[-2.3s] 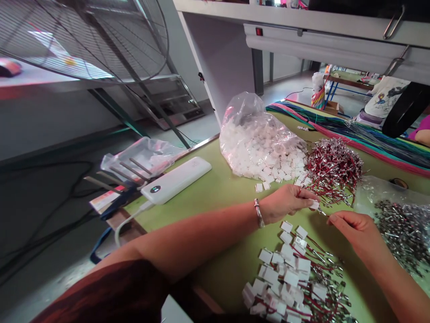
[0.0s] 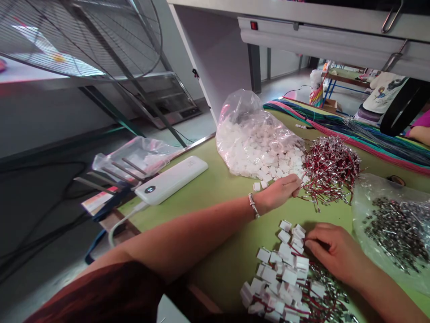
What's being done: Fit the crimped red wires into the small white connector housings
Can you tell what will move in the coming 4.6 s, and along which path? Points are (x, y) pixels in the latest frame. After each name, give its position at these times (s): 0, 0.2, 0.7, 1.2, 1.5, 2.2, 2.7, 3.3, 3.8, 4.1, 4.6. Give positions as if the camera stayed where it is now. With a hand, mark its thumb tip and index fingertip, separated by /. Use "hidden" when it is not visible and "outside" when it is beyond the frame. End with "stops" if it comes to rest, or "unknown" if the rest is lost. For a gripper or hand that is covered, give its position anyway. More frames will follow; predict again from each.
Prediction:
red crimped wire: (300, 188) (304, 191) (316, 200) (317, 216) (317, 208) (317, 225) (317, 212) (321, 210) (321, 211) stops
small metal terminal: hidden hidden hidden hidden (329, 208) (320, 225) (328, 215) (320, 210) stops
small white connector housing: hidden hidden hidden hidden hidden hidden hidden hidden (296, 185) (311, 202) (315, 211)
left hand: (302, 181)/(297, 193) (305, 192)/(302, 198) (315, 206)/(316, 211) (314, 222)/(317, 228) (318, 210)/(317, 217) (311, 224)/(310, 230) (313, 213)/(312, 218) (297, 185)/(296, 187) (298, 187)/(299, 187) (313, 198)/(315, 198) (322, 210)/(315, 208)
right hand: (308, 240)/(306, 251) (317, 229)/(315, 241) (366, 213)/(360, 218) (365, 215)/(364, 220) (333, 212)/(330, 214) (314, 225)/(322, 239) (331, 222)/(327, 222) (326, 215)/(320, 217) (326, 214)/(321, 217) (325, 217)/(319, 218) (326, 217)/(324, 224)

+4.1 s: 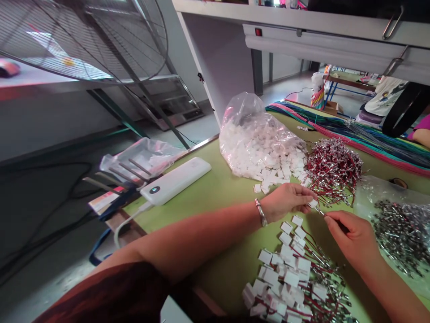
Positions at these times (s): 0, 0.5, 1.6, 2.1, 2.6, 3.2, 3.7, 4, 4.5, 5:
red crimped wire: (322, 214) (325, 215) (312, 243) hidden hidden hidden hidden hidden hidden hidden
small white connector housing: (313, 204) (316, 212) (298, 234) hidden hidden hidden hidden hidden hidden hidden
red crimped wire: hidden hidden hidden (318, 209) (317, 210) (314, 212) (315, 208) (321, 202) (327, 201) (322, 202)
left hand: (315, 199)/(317, 200) (324, 212)/(317, 210) (287, 195)/(283, 196) (310, 211)/(306, 212) (323, 221)/(341, 199) (314, 188)/(318, 196) (318, 191)/(326, 197) (320, 191)/(328, 199) (335, 202)/(330, 212) (330, 206)/(325, 215)
right hand: (327, 219)/(321, 220) (328, 219)/(326, 226) (311, 235)/(307, 240) (329, 210)/(325, 199) (323, 217)/(319, 219) (329, 213)/(327, 199) (323, 215)/(316, 215) (330, 211)/(323, 208) (382, 238)/(377, 237) (380, 212)/(376, 212)

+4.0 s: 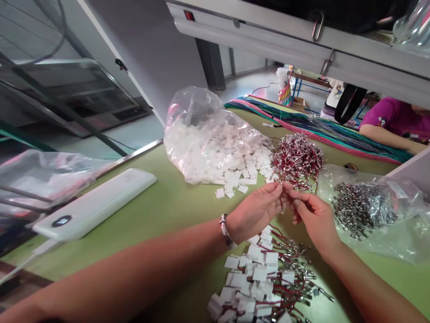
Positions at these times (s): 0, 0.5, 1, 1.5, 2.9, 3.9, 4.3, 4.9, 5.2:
red crimped wire: (284, 196) (289, 194) (284, 195) (287, 200) (281, 234) stops
small metal terminal: hidden hidden (343, 201) (292, 202) (294, 238) stops
red crimped wire: hidden hidden hidden hidden hidden (286, 217) (279, 206) (275, 215) (275, 215)
small metal terminal: hidden hidden hidden hidden hidden (295, 219) (292, 209) (293, 223) (293, 223)
left hand: (282, 186)/(289, 193) (297, 194)/(295, 204) (294, 198)/(291, 207) (294, 203)/(291, 212) unknown
right hand: (292, 203)/(286, 202) (340, 216)/(337, 216) (337, 195)/(335, 195) (299, 207)/(294, 206) (334, 201)/(335, 207) (297, 218)/(301, 232) (298, 209)/(295, 212) (303, 206)/(303, 213) (310, 195)/(312, 188)

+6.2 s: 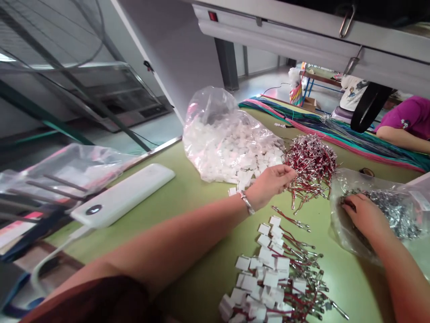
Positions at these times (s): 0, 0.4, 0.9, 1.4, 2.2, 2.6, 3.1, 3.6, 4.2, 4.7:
red crimped wire: (293, 176) (300, 202) (306, 209) (299, 219) (293, 224) hidden hidden hidden hidden hidden
small metal terminal: hidden (337, 198) (311, 210) (307, 224) (308, 230) hidden hidden hidden hidden hidden
red crimped wire: hidden hidden hidden hidden (295, 198) (307, 201) (310, 211) (298, 217) (292, 220) (292, 220)
small metal terminal: hidden hidden hidden hidden hidden (324, 200) (314, 213) (309, 220) (307, 228) (307, 228)
left hand: (297, 173)/(295, 179) (306, 199)/(303, 206) (308, 208)/(305, 216) (306, 211)/(305, 217) (304, 183)/(302, 187) (311, 202)/(312, 207) (308, 211)/(308, 217) (302, 201)/(305, 203) (292, 178)/(295, 181) (290, 181)/(288, 180)
right hand: (345, 203)/(345, 204) (338, 202)/(334, 201) (314, 214)/(308, 215) (307, 224)/(307, 236) (348, 206)/(347, 213) (327, 205)/(325, 206) (316, 215)/(318, 225) (309, 221)/(310, 232) (348, 201)/(345, 200) (346, 203)/(341, 200)

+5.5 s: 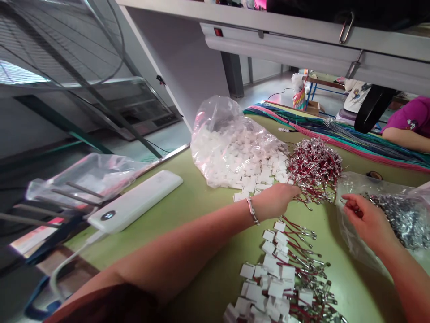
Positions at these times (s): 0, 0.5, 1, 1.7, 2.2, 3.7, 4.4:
red crimped wire: (304, 202) (314, 210) (312, 212) (313, 215) (313, 220) (296, 228) (296, 228)
small metal terminal: (343, 198) hidden hidden (320, 214) (319, 218) (312, 231) hidden
red crimped wire: hidden hidden hidden hidden hidden (299, 193) (311, 208)
left hand: (289, 199)/(295, 203) (313, 207)/(317, 205) (318, 203)/(316, 206) (309, 214)/(309, 218) (315, 217)/(310, 225) (298, 187)/(298, 193) (313, 210)/(313, 217)
right hand: (343, 208)/(341, 204) (316, 225)/(312, 230) (318, 224)/(313, 227) (322, 219)/(317, 221) (321, 222)/(320, 231) (360, 206)/(358, 210) (338, 208)/(341, 212)

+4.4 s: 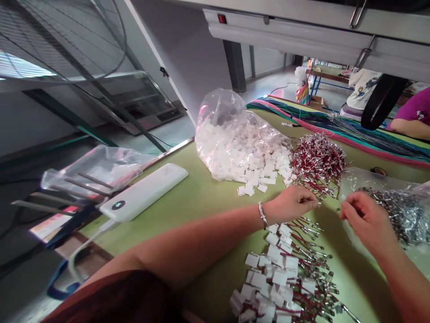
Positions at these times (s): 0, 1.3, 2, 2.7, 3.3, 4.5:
red crimped wire: hidden hidden (297, 183) (317, 202) (315, 198) (305, 208)
small metal terminal: hidden hidden hidden hidden (331, 201) (309, 208)
left hand: (316, 204)/(317, 211) (288, 189)/(284, 190) (293, 182)/(298, 184) (317, 197)/(320, 197) (318, 197)/(320, 202) (301, 208)/(303, 211)
right hand: (342, 202)/(344, 207) (354, 202)/(349, 202) (364, 200)/(361, 199) (314, 219)/(312, 224) (332, 206)/(326, 203) (308, 210)/(309, 221)

